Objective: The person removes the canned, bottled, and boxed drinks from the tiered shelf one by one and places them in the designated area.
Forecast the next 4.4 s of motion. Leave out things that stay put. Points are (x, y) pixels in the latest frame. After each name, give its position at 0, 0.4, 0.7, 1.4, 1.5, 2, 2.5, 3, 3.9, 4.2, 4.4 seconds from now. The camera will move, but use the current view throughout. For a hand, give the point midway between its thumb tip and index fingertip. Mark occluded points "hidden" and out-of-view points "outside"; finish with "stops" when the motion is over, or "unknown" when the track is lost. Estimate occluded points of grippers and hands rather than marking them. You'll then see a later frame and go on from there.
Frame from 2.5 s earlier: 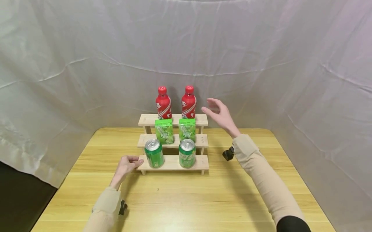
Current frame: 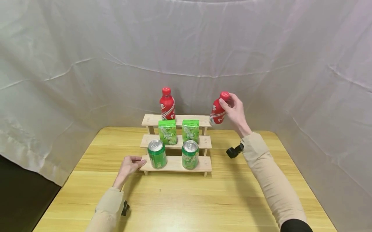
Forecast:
red drink bottle: hidden (235, 119) (240, 128) (241, 138) (241, 138) (241, 140) (241, 139) (243, 137) stops

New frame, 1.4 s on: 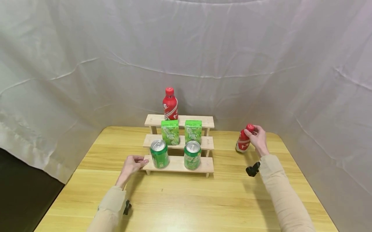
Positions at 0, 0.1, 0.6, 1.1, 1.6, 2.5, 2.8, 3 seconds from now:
right hand: (250, 128) (250, 129) (249, 130) (249, 127) (243, 118) (212, 104) (203, 99) (197, 96)

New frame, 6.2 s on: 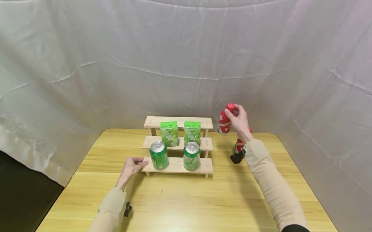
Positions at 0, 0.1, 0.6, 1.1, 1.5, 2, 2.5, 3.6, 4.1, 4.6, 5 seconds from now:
red drink bottle: hidden (226, 124) (226, 138) stops
green drink carton: (192, 132) (192, 132) (192, 132) (192, 132) (192, 132) (192, 132) (192, 132) (192, 132) (195, 132) (203, 133) (218, 136)

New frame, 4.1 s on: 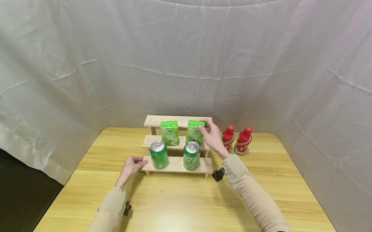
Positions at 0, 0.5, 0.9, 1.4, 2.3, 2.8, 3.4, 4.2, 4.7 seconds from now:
green drink carton: (195, 131) (203, 132) (218, 136) (239, 146) (247, 155) stops
right hand: (199, 124) (209, 124) (225, 128) (245, 137) (254, 145) (254, 145) (254, 142) (225, 130) (202, 126)

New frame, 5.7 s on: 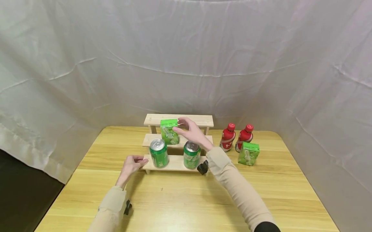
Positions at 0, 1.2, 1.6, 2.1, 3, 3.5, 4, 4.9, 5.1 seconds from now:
green drink carton: (170, 131) (170, 129) (178, 127) (201, 125) (228, 139) (226, 147) (225, 151) stops
right hand: (177, 123) (175, 121) (184, 119) (209, 119) (236, 132) (234, 138) (231, 141) (235, 143) (234, 143)

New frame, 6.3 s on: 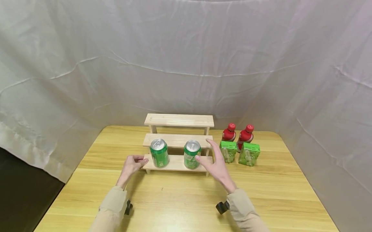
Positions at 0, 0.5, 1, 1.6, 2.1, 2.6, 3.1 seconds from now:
green soda can: (192, 155) (192, 155) (192, 155) (202, 157) (225, 159) (244, 162) (251, 166)
right hand: (203, 147) (192, 149) (192, 149) (202, 152) (225, 154) (245, 157) (254, 160)

